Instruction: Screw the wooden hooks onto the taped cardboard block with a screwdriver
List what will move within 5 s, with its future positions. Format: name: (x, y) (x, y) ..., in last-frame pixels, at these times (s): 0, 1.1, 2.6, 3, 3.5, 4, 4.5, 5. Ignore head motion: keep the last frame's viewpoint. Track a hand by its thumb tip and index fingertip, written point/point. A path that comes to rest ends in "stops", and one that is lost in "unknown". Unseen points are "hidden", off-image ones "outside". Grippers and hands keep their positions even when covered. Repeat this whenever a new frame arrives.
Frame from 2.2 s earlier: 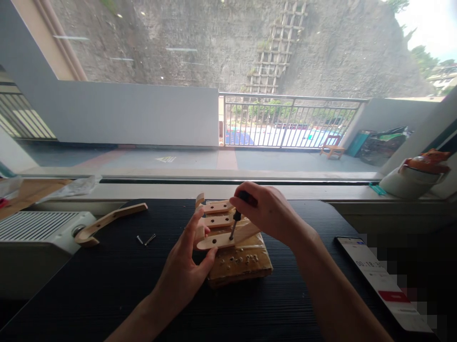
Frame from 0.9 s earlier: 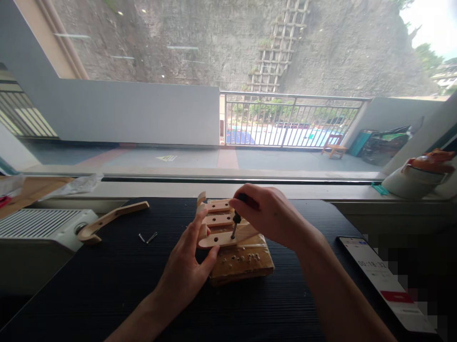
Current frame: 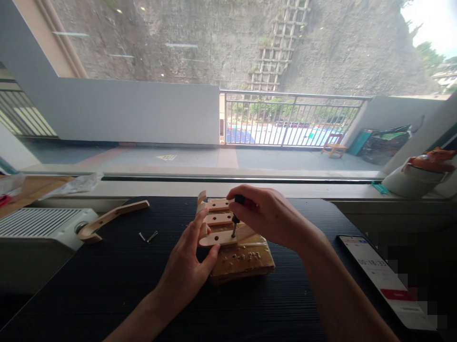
right hand: (233, 205)/(231, 204) (234, 201)/(235, 203) (233, 202)/(239, 207) (231, 209)/(232, 209) (231, 211)/(235, 211) (234, 210)/(237, 211) (240, 200)/(242, 203) (236, 202)/(242, 204)

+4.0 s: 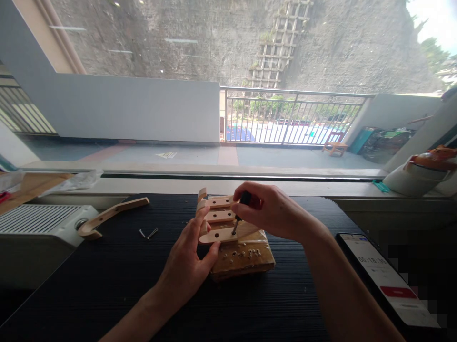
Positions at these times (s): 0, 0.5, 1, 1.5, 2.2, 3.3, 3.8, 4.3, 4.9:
right hand: (234, 207)/(237, 209) (241, 198)/(242, 201) (237, 199)/(243, 201) (239, 198)/(243, 197) (237, 203)/(235, 204) (236, 200)/(241, 206) (237, 196)/(241, 201) (238, 198)/(242, 203) (243, 189)/(256, 202)

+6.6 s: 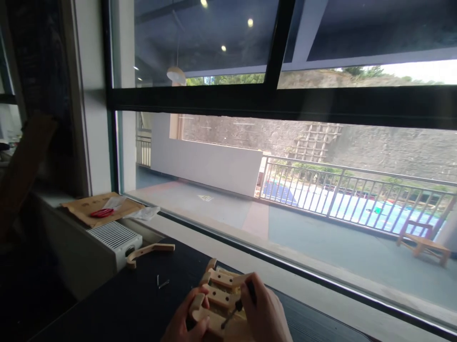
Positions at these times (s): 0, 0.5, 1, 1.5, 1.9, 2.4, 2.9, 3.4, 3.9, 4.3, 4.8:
black and red screwdriver: (239, 304) (232, 307) (232, 299) (231, 299) (228, 298) (228, 301) (228, 299) (224, 296) stops
right hand: (242, 284)/(244, 293) (236, 284)/(237, 293) (238, 280)/(239, 289) (235, 293)/(238, 297) (230, 300)/(229, 297) (230, 300)/(230, 302) (231, 298)/(229, 298) (228, 292)/(229, 296) (228, 292)/(232, 295) (224, 283)/(230, 292) (227, 282)/(231, 291)

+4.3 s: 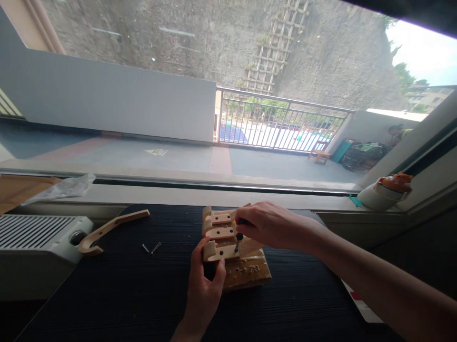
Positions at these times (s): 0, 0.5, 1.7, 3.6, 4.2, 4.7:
right hand: (240, 227)/(244, 230) (242, 225)/(245, 229) (245, 231)/(248, 234) (247, 229)/(247, 231) (243, 230)/(246, 236) (251, 234)/(248, 236)

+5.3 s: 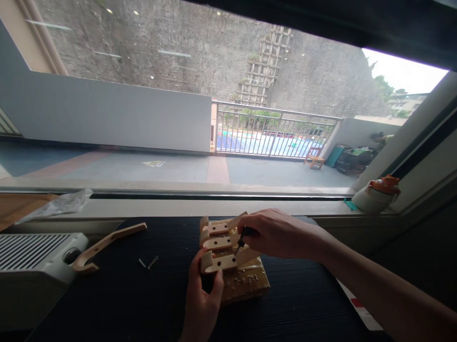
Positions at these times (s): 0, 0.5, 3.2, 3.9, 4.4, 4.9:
black and red screwdriver: (242, 240) (242, 243) (240, 243) (240, 244) (248, 231) (260, 238)
right hand: (248, 238)/(245, 239) (247, 240)/(246, 241) (240, 242)/(241, 239) (247, 241)/(245, 244) (248, 228)/(252, 234) (267, 245)/(264, 235)

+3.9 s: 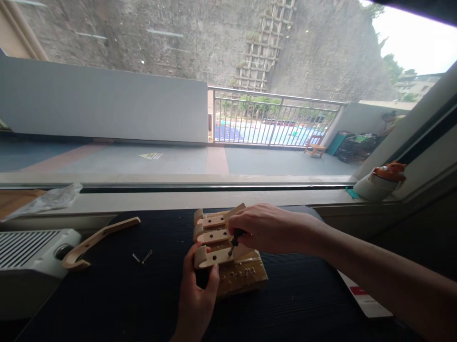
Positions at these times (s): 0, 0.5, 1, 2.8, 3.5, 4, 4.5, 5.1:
black and red screwdriver: (235, 240) (244, 225) (257, 232) (234, 243) (233, 245) (236, 241) stops
left hand: (215, 262)/(201, 244) (215, 262)/(202, 244) (214, 263)/(198, 250) (217, 265)/(208, 250) stops
right hand: (242, 236)/(240, 239) (244, 222)/(248, 228) (265, 239)/(262, 228) (244, 244)/(239, 247) (237, 247)/(237, 249) (242, 246)/(240, 243) (238, 244)/(239, 240) (246, 242)/(243, 241)

